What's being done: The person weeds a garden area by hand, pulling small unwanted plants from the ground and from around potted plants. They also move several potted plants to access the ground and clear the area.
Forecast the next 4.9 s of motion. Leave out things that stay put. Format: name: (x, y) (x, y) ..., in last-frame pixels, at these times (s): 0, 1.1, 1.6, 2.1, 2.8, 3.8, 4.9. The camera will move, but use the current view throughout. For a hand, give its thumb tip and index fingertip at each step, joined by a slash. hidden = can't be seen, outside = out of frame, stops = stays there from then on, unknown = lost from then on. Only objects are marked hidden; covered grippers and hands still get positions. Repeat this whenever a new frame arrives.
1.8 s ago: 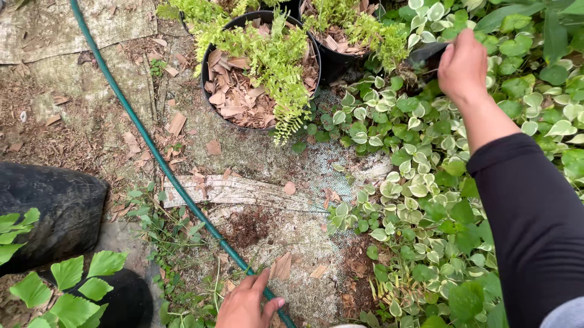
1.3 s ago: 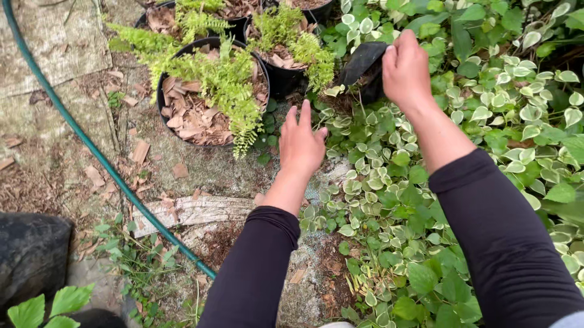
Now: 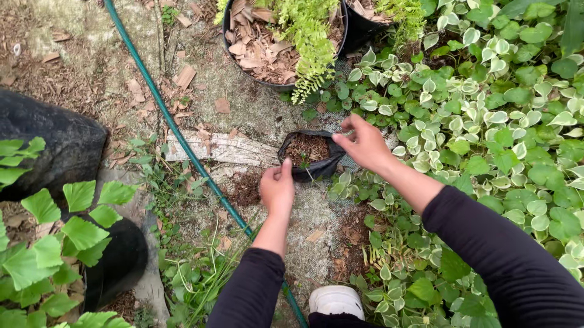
small black grow bag with soil: (310, 155) (323, 150) (321, 149) (322, 148) (322, 148) (326, 146) (320, 144)
small green weed sprig: (304, 161) (357, 126) (245, 199) stops
bunch of round-leaved trailing weeds: (336, 96) (336, 96) (336, 96) (336, 96) (336, 96) (368, 88) (330, 76)
left hand: (287, 163)/(280, 172) (300, 161)/(297, 159) (297, 166)/(297, 167) (293, 171)/(293, 171) (293, 177)/(294, 178) (313, 147)/(304, 128) (249, 88)/(248, 95)
right hand: (335, 138)/(344, 130) (334, 131)/(335, 126) (327, 119)/(322, 109) (398, 109)/(398, 106) (337, 120)/(341, 82) (360, 79)/(354, 74) (332, 100)/(324, 89)

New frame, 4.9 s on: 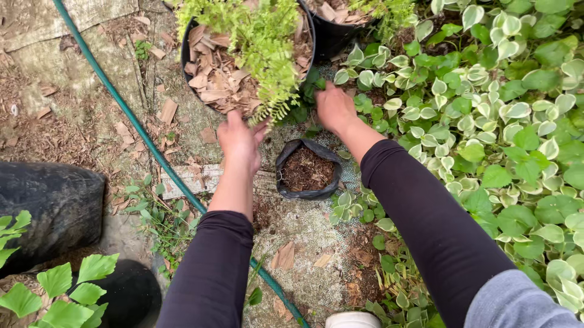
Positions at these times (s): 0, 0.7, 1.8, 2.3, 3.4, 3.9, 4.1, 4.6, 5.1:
large black pot with fern and wood chips: (248, 56) (208, 66) (233, 66) stops
bunch of round-leaved trailing weeds: (310, 93) (317, 96) (405, 77) (354, 144) (337, 185) (168, 239) (178, 245) (193, 241) (221, 280)
thin dry stem: hidden hidden hidden hidden hidden hidden hidden (368, 39) outside
left hand: (234, 111)/(237, 116) (193, 114)/(210, 109) (242, 116)/(246, 121) (311, 150)/(302, 125) (333, 190)/(339, 185) (142, 245)/(146, 235) (183, 259)/(175, 254) (218, 260)/(180, 248) (206, 265)/(199, 278)
right hand: (327, 105)/(318, 93) (338, 113)/(334, 106) (441, 68)/(438, 67) (395, 153)/(372, 129) (330, 213)/(316, 206) (308, 126)/(309, 104) (318, 126)/(319, 108) (381, 83)/(375, 71) (353, 5)/outside

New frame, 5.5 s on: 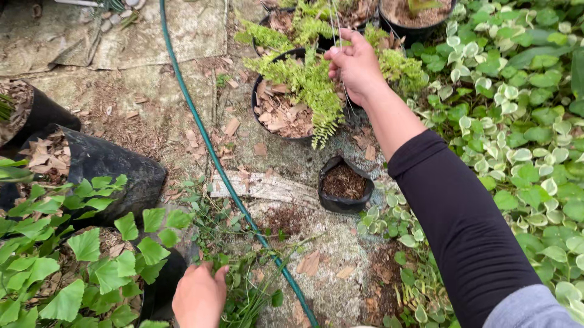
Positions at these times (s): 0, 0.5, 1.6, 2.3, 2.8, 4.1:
small black grow bag with soil: (345, 186) (345, 186) (345, 186) (345, 186) (345, 186) (345, 161)
bunch of round-leaved trailing weeds: (239, 278) (229, 281) (225, 280) (242, 299) (278, 285) (278, 285)
thin dry stem: (341, 64) (309, 106) (271, 167) hidden hidden hidden
left hand: (225, 270)/(212, 269) (307, 232)/(304, 225) (293, 249)/(270, 225) (262, 297)/(257, 282) (276, 244)/(252, 226) (305, 181)/(309, 168)
right hand: (333, 45)/(337, 25) (325, 141)/(314, 128) (304, 187)/(300, 183) (278, 236)/(267, 228) (389, 159)/(388, 152) (440, 140)/(432, 128)

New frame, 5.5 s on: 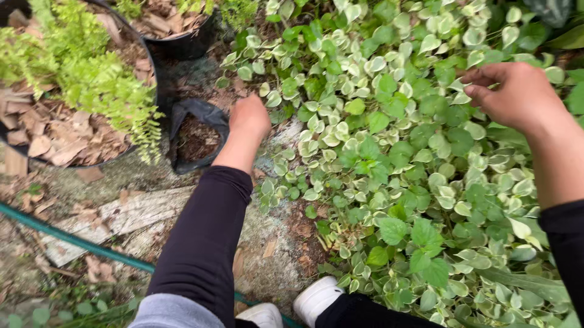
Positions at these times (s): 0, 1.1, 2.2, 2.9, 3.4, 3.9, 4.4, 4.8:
small bunch of green weed sprigs: hidden hidden hidden hidden hidden (360, 22) (292, 100) (270, 120)
left hand: (258, 111)/(254, 109) (274, 95)/(273, 105) (249, 89)/(257, 98) (268, 73)/(274, 79) (268, 79)/(273, 85) (256, 77)/(262, 84) (283, 78)/(301, 77) (263, 104)/(268, 104)
right hand: (464, 89)/(462, 79) (297, 110)/(287, 107) (330, 35)/(326, 28) outside (323, 42)/(317, 24) (357, 14)/(364, 18) (295, 110)/(270, 68) (331, 17)/(324, 5)

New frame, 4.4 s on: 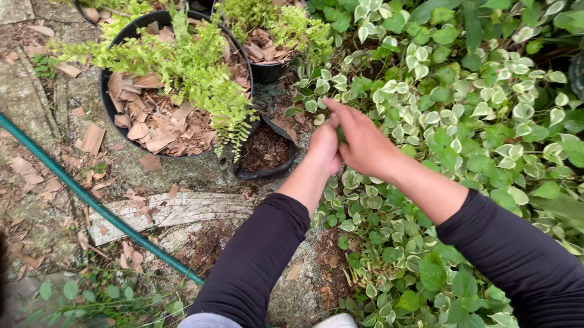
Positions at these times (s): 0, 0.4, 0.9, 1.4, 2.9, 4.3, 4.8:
small bunch of green weed sprigs: (340, 135) (313, 149) (319, 147) (323, 149) (321, 158) (322, 135) (317, 143)
left hand: (334, 114)/(350, 116) (310, 133)/(314, 134) (315, 127)/(321, 130) (320, 127)/(326, 133) (317, 131)/(322, 141) (332, 130)/(332, 137) (337, 138)/(326, 139)
right hand: (344, 144)/(331, 104) (387, 71)/(381, 60) (386, 76)/(399, 56) (396, 87)/(389, 74) (370, 87)/(367, 76) (341, 150)/(341, 119) (380, 119)/(381, 104)

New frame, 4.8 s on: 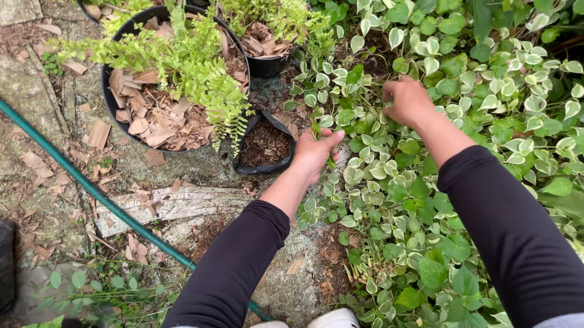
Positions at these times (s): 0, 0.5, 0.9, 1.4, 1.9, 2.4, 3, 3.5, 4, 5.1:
small bunch of green weed sprigs: (320, 138) (325, 134) (327, 132) (331, 129) (310, 129) (317, 128) (326, 129) (324, 132) (317, 133) (325, 147)
left hand: (340, 133)/(329, 134) (347, 135)/(336, 134) (348, 129)/(337, 130) (349, 119)/(342, 127) (317, 137)/(318, 136) (340, 143)/(325, 138) (347, 128)/(336, 135) (333, 140)/(332, 145) (332, 144)/(328, 148) (335, 155)/(326, 154)
right hand: (385, 113)/(387, 98) (383, 101)/(388, 97) (396, 93)/(402, 90) (411, 76)/(410, 69) (363, 126)/(358, 111) (372, 90)/(370, 87) (401, 39)/(399, 37) (366, 112)/(361, 106) (345, 119)/(347, 116) (347, 96)/(347, 82)

